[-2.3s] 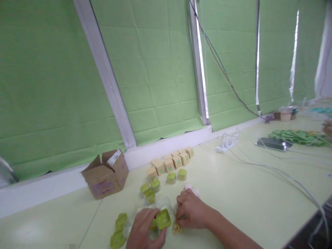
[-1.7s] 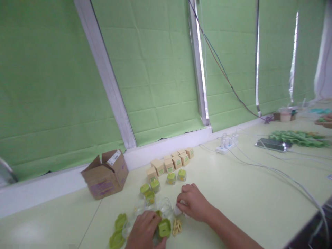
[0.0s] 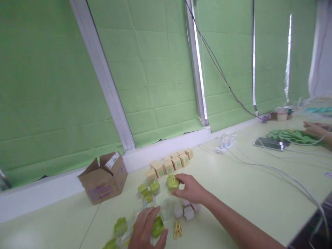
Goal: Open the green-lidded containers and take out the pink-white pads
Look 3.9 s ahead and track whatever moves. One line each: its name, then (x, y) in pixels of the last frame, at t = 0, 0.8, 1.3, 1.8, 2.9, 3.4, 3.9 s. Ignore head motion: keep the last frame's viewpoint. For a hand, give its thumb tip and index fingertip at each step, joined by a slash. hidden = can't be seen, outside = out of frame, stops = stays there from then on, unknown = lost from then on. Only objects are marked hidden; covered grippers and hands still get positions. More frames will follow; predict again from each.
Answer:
green square lid: (173, 183) (167, 221) (168, 223) (169, 224) (175, 203) stops
clear plastic container: (173, 189) (161, 228) (162, 231) (162, 233) (162, 237) (161, 242) (157, 242)
small yellow ring handle: (173, 180) (170, 216) (171, 217) (172, 216) (180, 194) stops
left hand: (160, 228)/(159, 209) (168, 235)/(163, 210) (168, 236)/(165, 211) (169, 237)/(169, 213) (159, 247)/(162, 220) (158, 248)/(164, 224) outside/(156, 220)
right hand: (175, 192)/(174, 183) (169, 220)/(164, 222) (170, 220)/(168, 227) (171, 220)/(166, 225) (179, 195)/(177, 205) (179, 193)/(178, 206) (178, 195)/(186, 208)

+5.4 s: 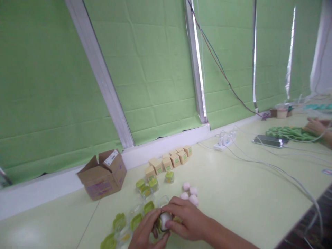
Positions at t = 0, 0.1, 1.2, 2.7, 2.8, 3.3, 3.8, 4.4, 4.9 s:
pink-white pad: (166, 221) (166, 220) (167, 221) (168, 218) (168, 219) (187, 180) (198, 184) (200, 186) (202, 188)
right hand: (166, 230)/(159, 215) (166, 229)/(159, 214) (163, 243)/(160, 216) (165, 233)/(162, 215) (166, 231)/(162, 214) (188, 184)/(184, 172) (200, 186)/(198, 184) (198, 182)/(194, 173) (170, 225)/(167, 225)

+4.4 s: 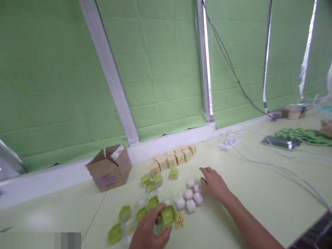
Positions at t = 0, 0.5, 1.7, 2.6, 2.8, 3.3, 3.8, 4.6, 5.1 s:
green square lid: (169, 215) (170, 218) (170, 219) (170, 219) (170, 219) (170, 220) (170, 220) (173, 223) (175, 234)
small yellow ring handle: (169, 216) hidden hidden hidden hidden hidden hidden (180, 201) (180, 216)
left hand: (164, 226)/(165, 206) (166, 225)/(169, 207) (166, 228)/(171, 208) (166, 229)/(173, 209) (164, 229)/(172, 209) (165, 229)/(172, 210) (166, 230)/(171, 211) (169, 234)/(171, 214) (172, 245)/(175, 229)
right hand: (203, 179)/(199, 170) (174, 219)/(172, 218) (173, 215)/(175, 217) (172, 215)/(175, 219) (169, 217)/(175, 218) (172, 215)/(176, 219) (172, 216)/(176, 218) (182, 196)/(179, 200) (179, 210)/(183, 214)

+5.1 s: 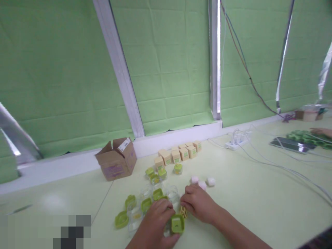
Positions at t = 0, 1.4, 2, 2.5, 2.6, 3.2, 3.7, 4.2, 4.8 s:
green square lid: (177, 224) (169, 217) stops
green square lid: (178, 167) (178, 167) (178, 168) (175, 168) (174, 171) (172, 214) (173, 219) (174, 220) (179, 204)
clear plastic container: (178, 172) (178, 172) (178, 173) (175, 173) (174, 177) (164, 220) (165, 225) (167, 227) (172, 226)
small yellow ring handle: hidden hidden hidden hidden hidden (173, 215) (177, 216) (179, 213) (183, 195)
left hand: (174, 234)/(178, 220) (168, 215)/(171, 213) (167, 213)/(170, 214) (167, 212)/(169, 214) (167, 213)/(169, 214) (177, 228)/(170, 204) (180, 233)/(173, 212) (181, 235)/(174, 215) (181, 238)/(174, 218)
right hand: (183, 203)/(185, 207) (181, 196)/(181, 201) (178, 173)/(179, 165) (176, 173)/(177, 168) (176, 178)/(176, 170) (179, 231)/(169, 208) (176, 228)/(173, 221) (177, 218)/(177, 221) (182, 197)/(181, 201)

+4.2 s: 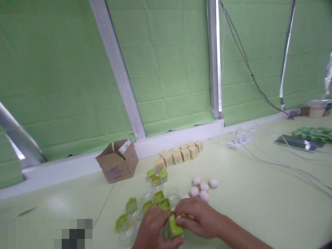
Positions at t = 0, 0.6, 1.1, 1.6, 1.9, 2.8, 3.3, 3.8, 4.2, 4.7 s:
green square lid: (175, 225) (180, 209) (184, 194) (184, 198) (183, 217) (171, 214) (170, 213) (170, 216) stops
clear plastic container: (168, 232) (173, 231) (178, 238) stops
pink-white pad: hidden (177, 217) (181, 201) (181, 205) (180, 228) (178, 212) (177, 213) (178, 215) (178, 215) (179, 212)
small yellow ring handle: (180, 217) (184, 198) (188, 186) hidden hidden hidden hidden hidden hidden hidden
left hand: (183, 241)/(175, 219) (183, 243)/(175, 222) outside/(178, 233) (178, 242)/(174, 218) (169, 222)/(178, 212) (172, 221)/(172, 203) (172, 217)/(172, 202) (168, 215)/(173, 204) (168, 216)/(173, 203) (172, 221)/(174, 202)
right hand: (179, 223)/(178, 226) (184, 200)/(182, 205) (188, 185)/(189, 194) (184, 188)/(187, 197) (177, 205)/(181, 212) (176, 230)/(170, 205) (176, 227)/(170, 203) (175, 222)/(171, 205) (177, 220)/(172, 206) (179, 224)/(172, 203)

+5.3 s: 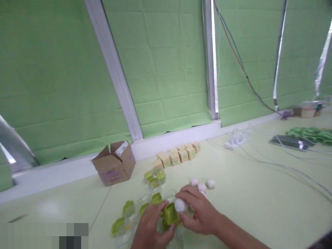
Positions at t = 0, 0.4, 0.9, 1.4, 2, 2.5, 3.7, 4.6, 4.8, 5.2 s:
pink-white pad: (181, 205) (196, 175) (202, 177) stops
left hand: (169, 221)/(168, 204) (168, 221)/(166, 203) (168, 220)/(167, 202) (166, 217)/(165, 200) (172, 221)/(171, 204) (175, 223)/(176, 208) (173, 219)/(175, 204) (172, 221)/(175, 206) (172, 221)/(174, 205) (167, 218)/(168, 202)
right hand: (183, 215)/(175, 200) (198, 179)/(193, 170) (204, 177)/(200, 174) (202, 176)/(198, 169) (177, 212)/(176, 212) (176, 215)/(179, 218) (174, 208)/(178, 213) (174, 212)/(179, 216) (175, 211)/(177, 214) (186, 200)/(181, 203)

